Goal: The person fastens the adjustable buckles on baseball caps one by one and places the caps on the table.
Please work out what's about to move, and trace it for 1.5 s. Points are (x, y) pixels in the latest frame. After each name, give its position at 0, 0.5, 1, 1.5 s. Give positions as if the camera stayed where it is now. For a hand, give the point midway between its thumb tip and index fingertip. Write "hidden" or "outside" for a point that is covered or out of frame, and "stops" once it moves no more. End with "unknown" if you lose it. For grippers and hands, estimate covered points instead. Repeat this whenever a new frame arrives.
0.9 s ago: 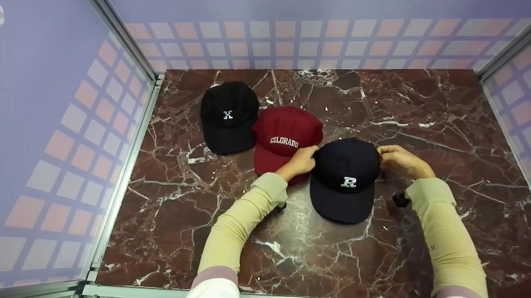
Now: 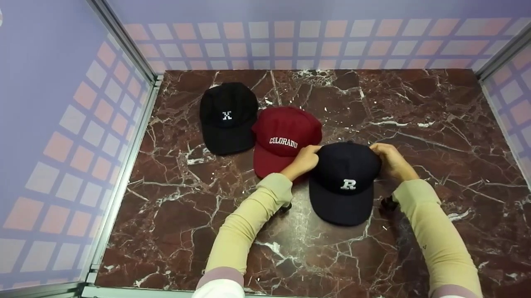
right hand: (369, 148) (368, 142) (374, 137) unknown

